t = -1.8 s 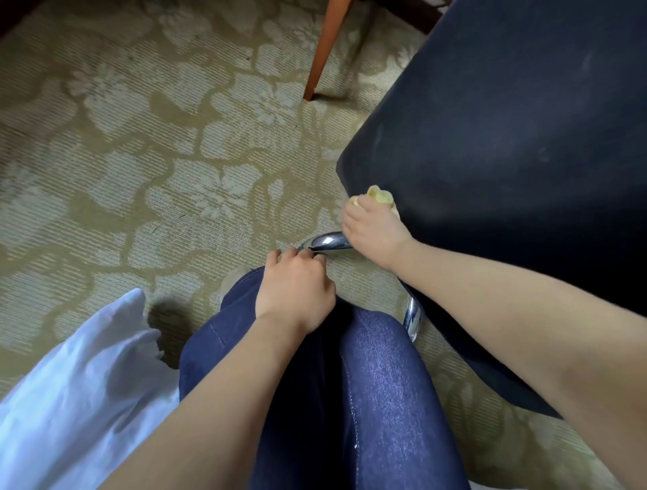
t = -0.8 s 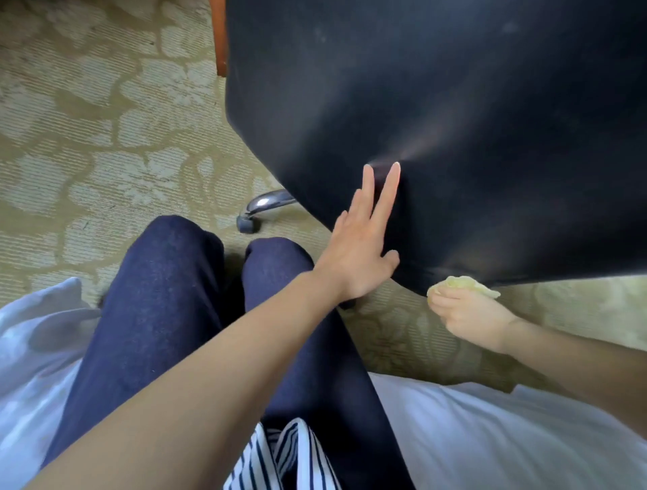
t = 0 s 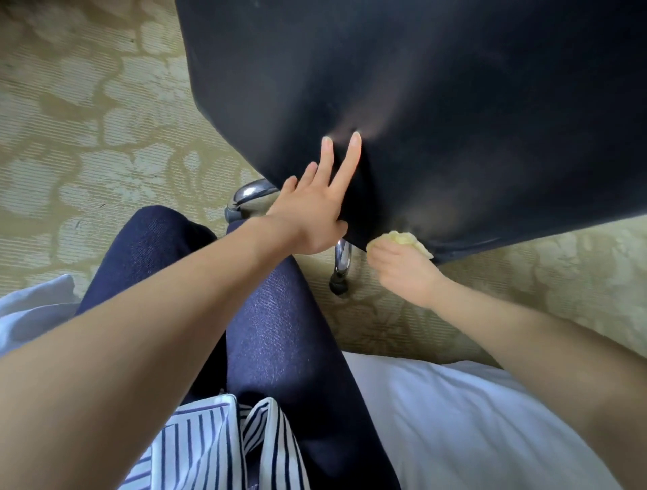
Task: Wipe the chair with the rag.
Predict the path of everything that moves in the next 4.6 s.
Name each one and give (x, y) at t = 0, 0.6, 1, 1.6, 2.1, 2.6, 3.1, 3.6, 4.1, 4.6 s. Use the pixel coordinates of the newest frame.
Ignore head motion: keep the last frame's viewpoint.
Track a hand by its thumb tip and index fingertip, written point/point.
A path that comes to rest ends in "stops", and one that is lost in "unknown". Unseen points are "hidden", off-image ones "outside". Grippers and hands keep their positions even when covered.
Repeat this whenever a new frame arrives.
yellow rag: (399, 242) (427, 304) (410, 263) (583, 229) hidden outside outside hidden (441, 145) hidden
black office chair: (414, 91) (474, 53) (494, 22) outside outside outside outside outside outside hidden
left hand: (340, 220)/(355, 135) (395, 256)/(416, 178) (394, 230)/(480, 193) (449, 242)/(547, 215) (532, 175)/outside (416, 48)/outside (360, 69)/outside (278, 79)/outside (252, 125)/outside unknown
right hand: (408, 264)/(402, 261) (437, 303)/(433, 288) (433, 265)/(421, 254) (635, 222)/(640, 211) unknown

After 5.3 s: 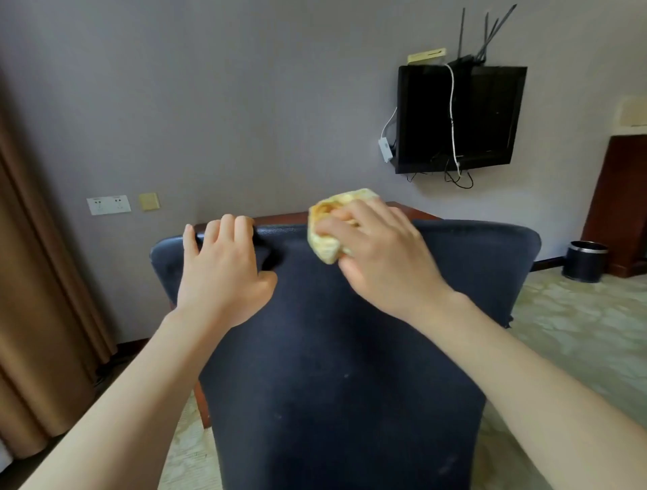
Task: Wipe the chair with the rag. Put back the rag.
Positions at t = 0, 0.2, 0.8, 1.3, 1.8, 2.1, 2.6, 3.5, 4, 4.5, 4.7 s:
yellow rag: (337, 217) (434, 212) (457, 216) (365, 218) (422, 186) (466, 164) (515, 166) (518, 171) (620, 146) (636, 150) (628, 137)
black office chair: (346, 359) (345, 359) (341, 351) (323, 256) (366, 236) (380, 225) (421, 200) (485, 216) (485, 216) hidden hidden
left hand: (260, 268)/(247, 238) (270, 263)/(249, 233) (299, 245)/(255, 250) (324, 244)/(284, 246) (423, 229)/(411, 238) (519, 237)/(489, 237) (526, 226)/(515, 199) (551, 179)/(534, 196) (620, 136)/(591, 143) (613, 146)/(616, 151) (616, 127)/(621, 130)
right hand: (352, 248)/(325, 229) (439, 238)/(423, 209) (466, 221)/(443, 204) (361, 221)/(337, 218) (414, 189)/(390, 189) (462, 168)/(450, 163) (504, 172)/(496, 162) (519, 171)/(506, 155) (625, 133)/(610, 136) outside (633, 151)/(642, 138)

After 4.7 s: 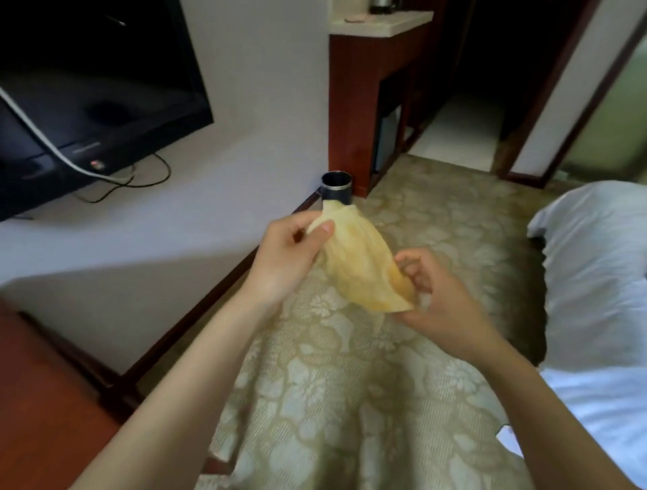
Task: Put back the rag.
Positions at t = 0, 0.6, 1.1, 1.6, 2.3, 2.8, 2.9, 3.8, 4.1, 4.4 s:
yellow rag: (359, 260) (385, 170) (393, 125) (399, 86) (415, 74) (411, 66) (408, 56) (409, 18) (400, 28) (397, 35)
left hand: (333, 222)/(344, 232) (384, 131)/(382, 141) (404, 105)/(403, 110) (399, 72)/(398, 72) (417, 51)/(410, 45) (410, 54)/(410, 59) (410, 45)/(411, 48) (402, 7)/(403, 7) (394, 12)/(392, 15) (394, 30)/(388, 28)
right hand: (375, 315)/(385, 270) (389, 174)/(388, 165) (399, 120)/(395, 116) (410, 70)/(403, 76) (415, 68)/(409, 64) (411, 55)/(407, 54) (413, 50)/(408, 47) (412, 3)/(412, 0) (399, 11)/(397, 7) (397, 27)/(393, 22)

